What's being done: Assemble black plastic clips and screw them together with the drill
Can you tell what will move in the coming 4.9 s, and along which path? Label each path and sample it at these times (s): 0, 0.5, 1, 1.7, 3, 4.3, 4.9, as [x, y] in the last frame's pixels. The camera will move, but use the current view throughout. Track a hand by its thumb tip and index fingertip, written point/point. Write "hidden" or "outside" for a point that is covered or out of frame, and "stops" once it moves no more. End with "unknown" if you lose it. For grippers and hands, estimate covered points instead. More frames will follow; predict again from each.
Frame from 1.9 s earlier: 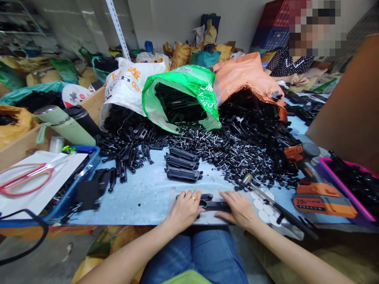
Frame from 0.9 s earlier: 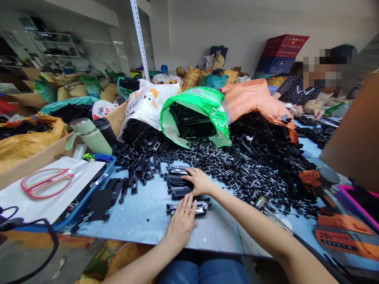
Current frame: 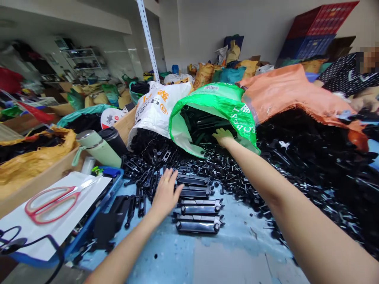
black plastic clip: hidden [221, 139] [214, 257] outside [223, 273] outside outside
left hand: [190, 186]/[187, 174] [177, 163]/[174, 161] [185, 215]/[183, 199] outside outside/[258, 277] outside [252, 206]/[251, 204]
right hand: [227, 141]/[222, 139] [230, 144]/[227, 139] outside/[218, 255] outside/[252, 268] [288, 176]/[291, 171] outside outside/[294, 279]

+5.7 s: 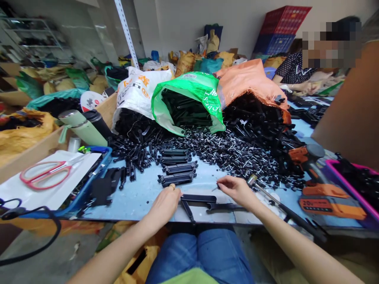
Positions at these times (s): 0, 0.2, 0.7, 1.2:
left hand: [190, 195]/[188, 200] [194, 197]/[191, 199] [192, 203]/[196, 196] [224, 219]/[221, 198]
right hand: [229, 187]/[226, 186] [228, 198]/[224, 198] [227, 202]/[224, 202] [228, 208]/[222, 198]

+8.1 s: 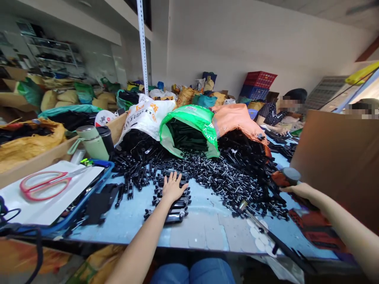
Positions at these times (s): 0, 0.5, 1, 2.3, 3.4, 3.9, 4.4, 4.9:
orange cordless drill: [301, 200] [212, 167] [182, 159] [171, 187] [202, 168] [206, 172] [205, 181] [204, 192]
bunch of black plastic clips: [172, 200] [169, 200] [167, 199] [154, 216] [166, 204] [169, 200] [166, 195] [163, 198]
left hand: [196, 186]/[190, 176] [201, 191]/[191, 179] [198, 189]/[188, 178] [194, 214]/[186, 196] [184, 190]/[182, 179] [184, 186]/[184, 176] [191, 212]/[188, 195] [187, 232]/[183, 204]
right hand: [290, 189]/[294, 188] [208, 172]/[208, 168] [182, 166]/[183, 164] [170, 199]/[175, 196] [199, 177]/[201, 174] [206, 179]/[206, 178] [206, 190]/[207, 188] [204, 204]/[206, 199]

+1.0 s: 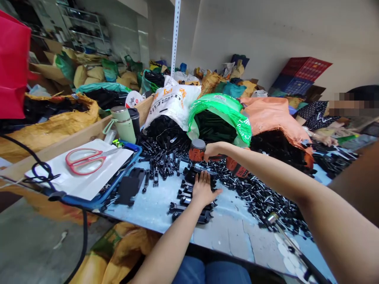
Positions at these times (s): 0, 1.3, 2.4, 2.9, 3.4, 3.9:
orange cordless drill: [216, 156] [209, 188] [243, 172] [244, 177] [245, 187] [245, 201]
bunch of black plastic clips: [195, 194] [184, 211] [196, 201] [196, 196] [197, 192] [194, 195]
left hand: [231, 192]/[218, 176] [230, 221]/[218, 197] [217, 191]/[213, 177] [214, 185]/[213, 173] [226, 218]/[219, 196] [220, 236]/[215, 205]
right hand: [216, 164]/[215, 161] [209, 203]/[211, 198] [239, 182]/[239, 178] [244, 184]/[244, 182] [246, 199]/[246, 196] [247, 215]/[246, 209]

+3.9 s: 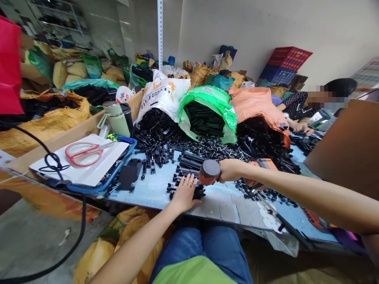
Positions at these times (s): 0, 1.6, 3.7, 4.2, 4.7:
orange cordless drill: [230, 174] [304, 188] hidden hidden hidden
bunch of black plastic clips: [188, 175] [208, 173] outside hidden hidden
yellow woven sack: [121, 246] [121, 246] [121, 246] [106, 281] [104, 274]
left hand: [211, 204]/[207, 182] [217, 199]/[217, 193] [125, 256]/[134, 259] [104, 245]/[93, 247] [134, 246]/[128, 250]
right hand: [231, 183]/[231, 180] [314, 182]/[323, 187] unknown

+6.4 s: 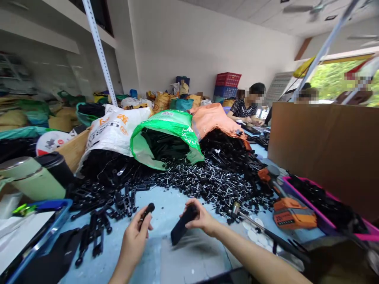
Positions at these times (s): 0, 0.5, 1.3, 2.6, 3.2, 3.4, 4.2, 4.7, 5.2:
black plastic clip: [184, 224] [189, 240] [184, 233] hidden [194, 242] [191, 242] [187, 237] [187, 237] [184, 239]
black ball-ended plastic arm: [146, 214] [167, 234] [173, 236] hidden [179, 277] [179, 274] [178, 263] [178, 263] [174, 267]
black forked plastic lever: hidden hidden hidden [222, 204] [213, 255] [215, 252] [212, 241] stops
left hand: [158, 216]/[155, 208] [181, 245]/[180, 229] [185, 234]/[188, 218] unknown
right hand: [199, 229]/[197, 206] [193, 237]/[186, 221] [196, 237]/[190, 216] [228, 197]/[220, 191] [224, 262]/[225, 251] [223, 259]/[226, 252] [219, 240]/[222, 234] [204, 176]/[203, 177] [214, 227]/[213, 228]

